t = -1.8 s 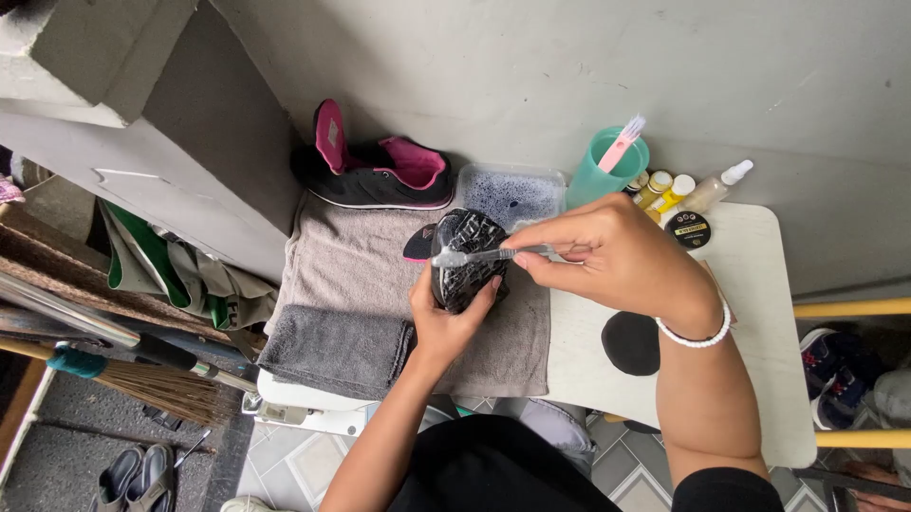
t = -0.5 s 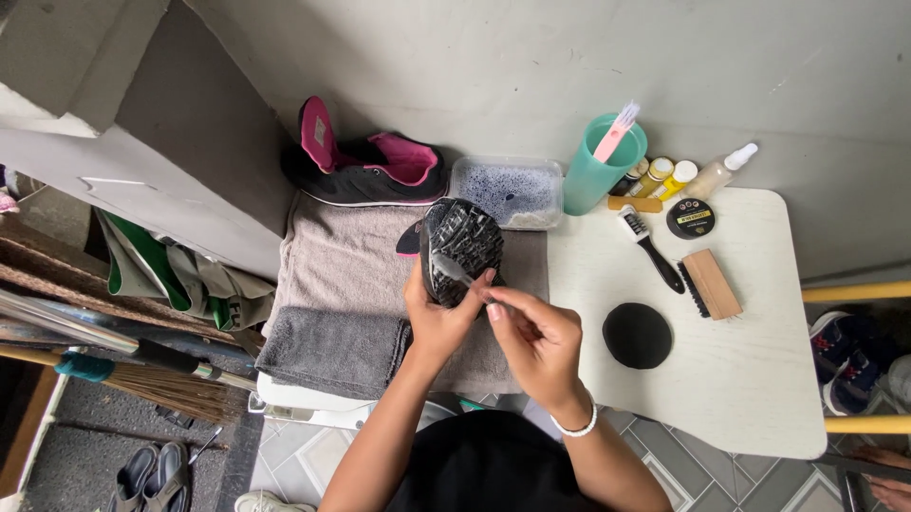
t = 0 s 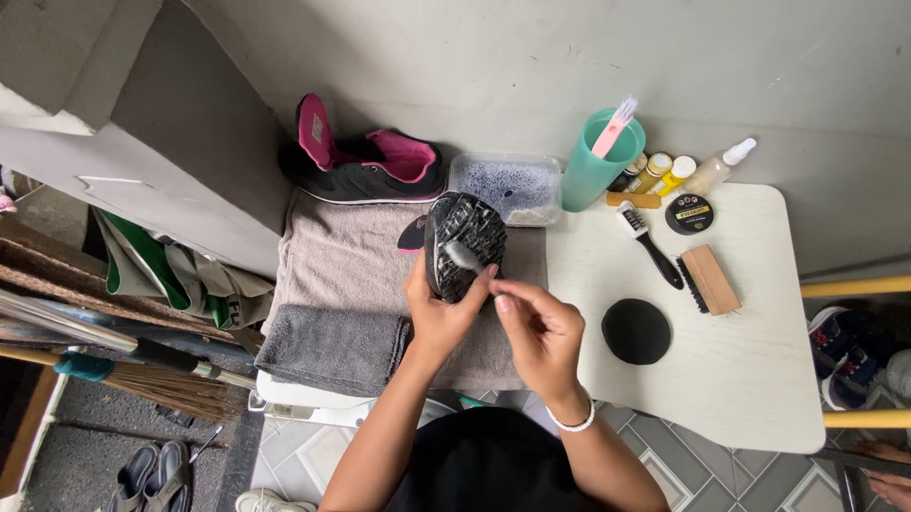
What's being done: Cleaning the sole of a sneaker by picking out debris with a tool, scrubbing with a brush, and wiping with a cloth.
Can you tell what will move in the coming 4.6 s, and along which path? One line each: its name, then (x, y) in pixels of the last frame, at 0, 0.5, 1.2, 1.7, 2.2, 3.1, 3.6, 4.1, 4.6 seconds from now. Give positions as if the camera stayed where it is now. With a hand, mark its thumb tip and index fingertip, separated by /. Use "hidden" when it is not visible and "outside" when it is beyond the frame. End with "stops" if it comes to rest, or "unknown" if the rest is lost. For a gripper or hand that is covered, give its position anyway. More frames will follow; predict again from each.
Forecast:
black sneaker with pink lining: (463, 246) (462, 246) (461, 245) (461, 245) (439, 256) stops
clear toothbrush: (491, 280) (493, 290) (489, 289) (482, 291) (545, 245) (534, 270) (482, 292) (495, 269) (487, 283)
left hand: (487, 270)/(459, 245) (486, 267)/(460, 245) (489, 266)/(461, 247) (491, 263)/(463, 248) (471, 272)/(441, 246) stops
right hand: (503, 298)/(492, 284) (501, 307)/(491, 291) (502, 310)/(496, 295) (494, 314)/(486, 297) (553, 261)/(551, 248) (546, 292)/(536, 276) (499, 316)/(490, 296) (512, 292)/(502, 272) (502, 301)/(489, 280)

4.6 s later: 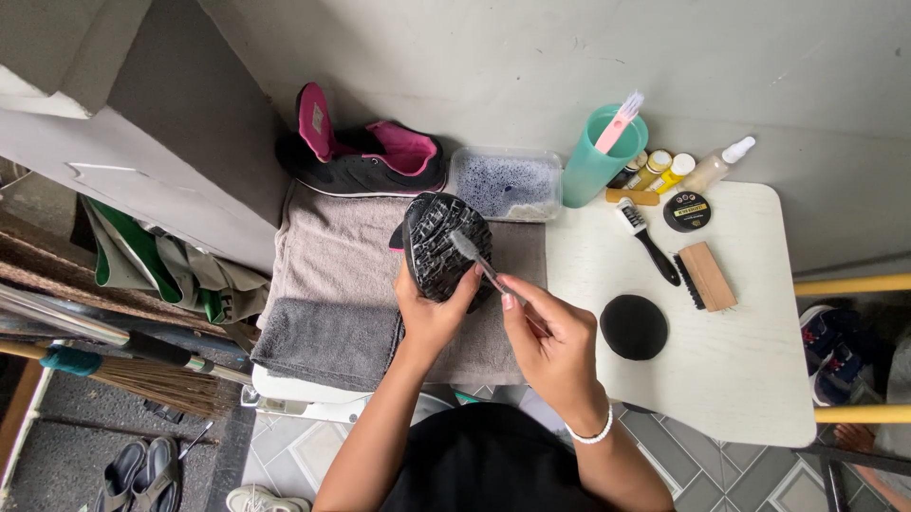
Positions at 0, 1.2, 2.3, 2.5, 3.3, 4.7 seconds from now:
clear toothbrush: (491, 276) (508, 284) (505, 284) (493, 278) (483, 301) (531, 256)
right hand: (507, 295)/(494, 273) (516, 304)/(504, 286) (518, 305)/(508, 287) (506, 306)/(497, 284) (489, 325)/(480, 309) (539, 280)/(536, 271)

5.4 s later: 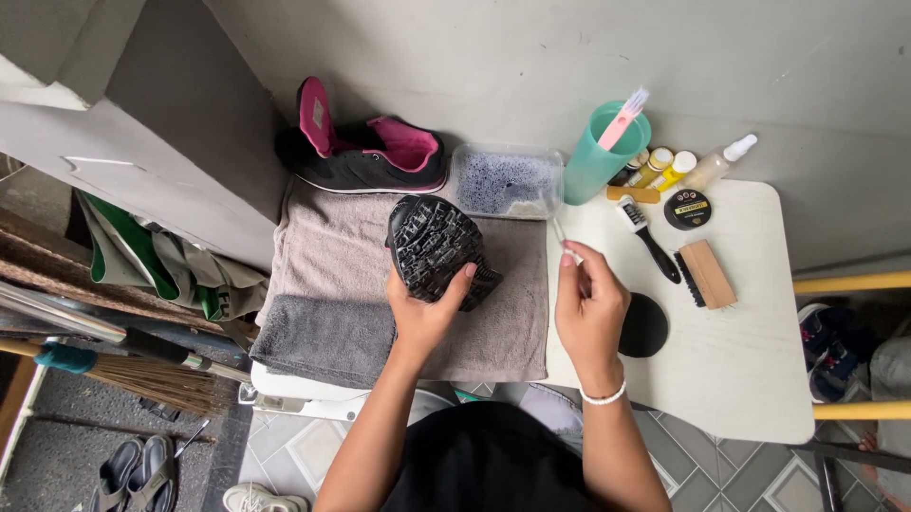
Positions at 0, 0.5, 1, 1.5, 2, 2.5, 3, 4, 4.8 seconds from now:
black sneaker with pink lining: (436, 247) (434, 259) (432, 255) (424, 273) (462, 276) (482, 292) (467, 334) (458, 355) (453, 345)
clear toothbrush: (561, 238) (554, 237) (560, 262) stops
wooden shoe brush with black bristles: (705, 274) (705, 274) (705, 274) (695, 267) (679, 284) (529, 270) (480, 309) (489, 278) (505, 276)
left hand: (470, 268)/(441, 246) (467, 279)/(439, 250) (462, 272)/(435, 245) (451, 298)/(417, 286) (488, 297)/(447, 251) (511, 321)/(483, 257) (487, 341)/(485, 302) (477, 354)/(473, 328) (472, 350)/(467, 320)
right hand: (573, 258)/(564, 248) (557, 251)/(559, 251) (549, 278)/(569, 255) (684, 276)/(708, 254) (673, 287)/(709, 253) (521, 283)/(542, 234) (486, 324)/(460, 297) (484, 303)/(464, 273) (505, 287)/(493, 259)

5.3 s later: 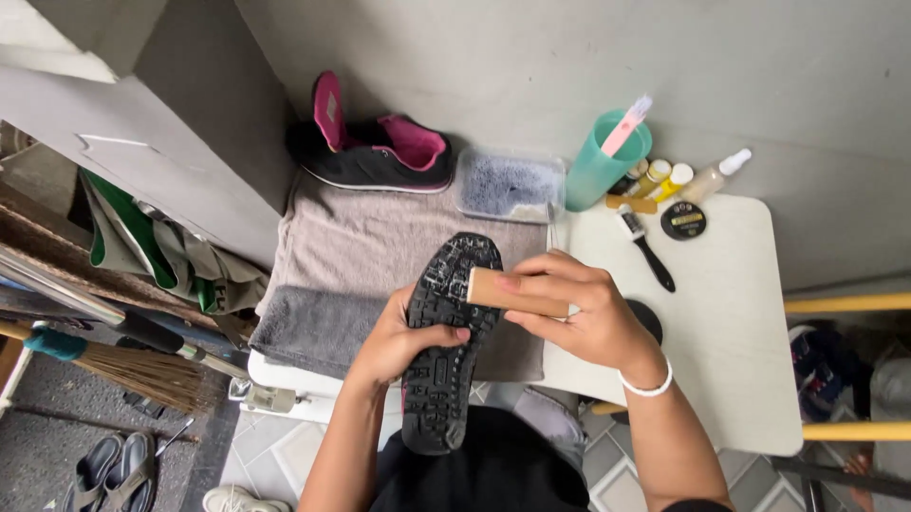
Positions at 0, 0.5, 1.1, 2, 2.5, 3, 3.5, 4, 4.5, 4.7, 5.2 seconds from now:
black sneaker with pink lining: (447, 336) (460, 317) (468, 290) (459, 212) (451, 208) (454, 238) (466, 276) (459, 282) (475, 274) (471, 276) (456, 266)
wooden shoe brush with black bristles: (515, 293) (536, 255) (510, 254) (579, 183) (582, 189) (576, 208) (577, 256) (507, 313) (483, 309) (496, 290) (502, 296)
left hand: (465, 337)/(462, 307) (476, 319)/(464, 290) (486, 320)/(478, 290) (468, 242)/(476, 195) (462, 241)/(466, 188) (462, 268)/(469, 220) (486, 301)/(485, 248) (483, 319)/(478, 291) (482, 314)/(481, 296) (490, 309)/(486, 288) (478, 296)/(459, 290)
right hand: (508, 307)/(498, 280) (518, 267)/(535, 241) (505, 263)/(513, 245) (560, 203)/(586, 166) (566, 210)/(585, 167) (566, 227)/(583, 190) (564, 272)/(585, 240) (499, 328)/(507, 303) (493, 315)/(478, 311) (503, 298)/(494, 288) (490, 313)/(510, 287)

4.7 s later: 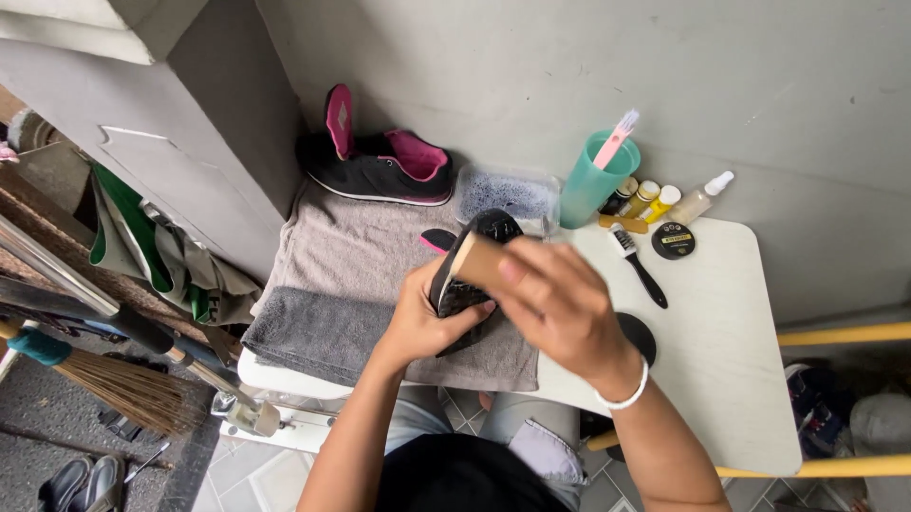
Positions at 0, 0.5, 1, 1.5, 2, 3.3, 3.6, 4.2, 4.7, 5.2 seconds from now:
black sneaker with pink lining: (468, 270) (454, 262) (449, 262) (448, 260) (447, 267) (407, 288) (402, 300) (365, 310) (183, 324) (157, 334)
wooden shoe brush with black bristles: (492, 270) (499, 282) (490, 295) (494, 300) (522, 266) (692, 313) (692, 306) (665, 284) stops
dark grey cloth: (316, 334) (316, 334) (316, 334) (316, 334) (316, 334) (316, 334) (316, 334) (316, 334) (364, 326) (345, 333)
left hand: (486, 304)/(482, 282) (474, 294)/(456, 286) (469, 291)/(452, 282) (468, 289)/(454, 281) (468, 287)/(452, 274) (437, 306)/(419, 301) (436, 319)/(420, 312) (402, 332)/(373, 315) (215, 319)/(154, 315) (200, 326)/(130, 331)
right hand: (499, 282)/(491, 264) (486, 297)/(506, 269) (479, 309)/(500, 284) (485, 316)/(503, 290) (513, 275)/(531, 259) (702, 315)/(706, 314) (707, 305)/(702, 307) (667, 279)/(680, 267) (364, 381)/(365, 362) (364, 415)/(358, 341)

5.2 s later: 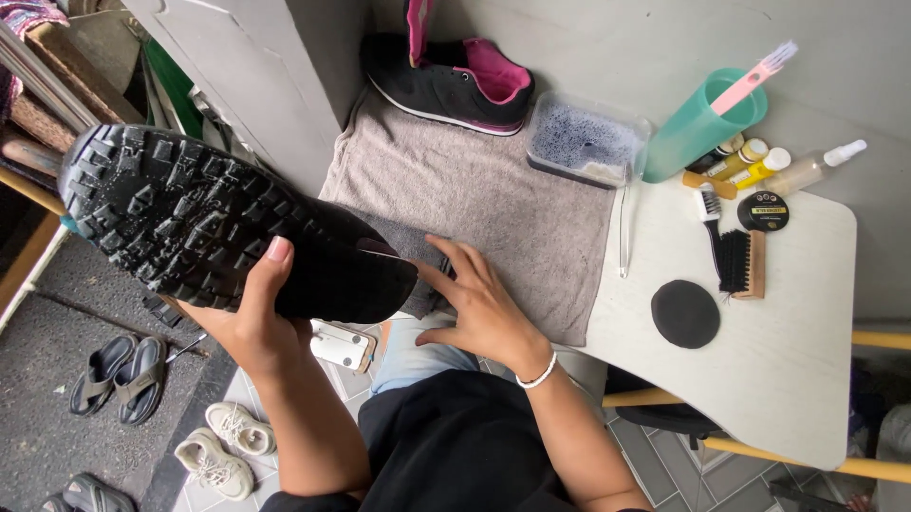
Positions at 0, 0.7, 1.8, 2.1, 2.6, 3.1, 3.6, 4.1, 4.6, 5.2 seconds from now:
black sneaker with pink lining: (228, 230) (270, 235) (522, 246) (521, 248) (519, 249) (548, 259) (544, 254) (547, 248) stops
dark grey cloth: (416, 259) (493, 287) (730, 352) (683, 351) (674, 360) (811, 295) (795, 293) (788, 280) (805, 291) (819, 298)
left hand: (271, 228)/(201, 222) (293, 238)/(258, 213) (547, 281)/(527, 253) (549, 278)/(526, 255) (549, 279)/(523, 255) (569, 286)/(553, 260) (564, 284)/(554, 258) (561, 279)/(554, 261) stops
right hand: (413, 344)/(414, 270) (498, 257)/(503, 238) (623, 282)/(616, 275) (637, 294)/(632, 257) (629, 283)/(642, 278) (624, 250)/(630, 240) (611, 261)/(613, 245) (612, 253)/(610, 239) (627, 260)/(623, 246) (597, 273)/(595, 261)

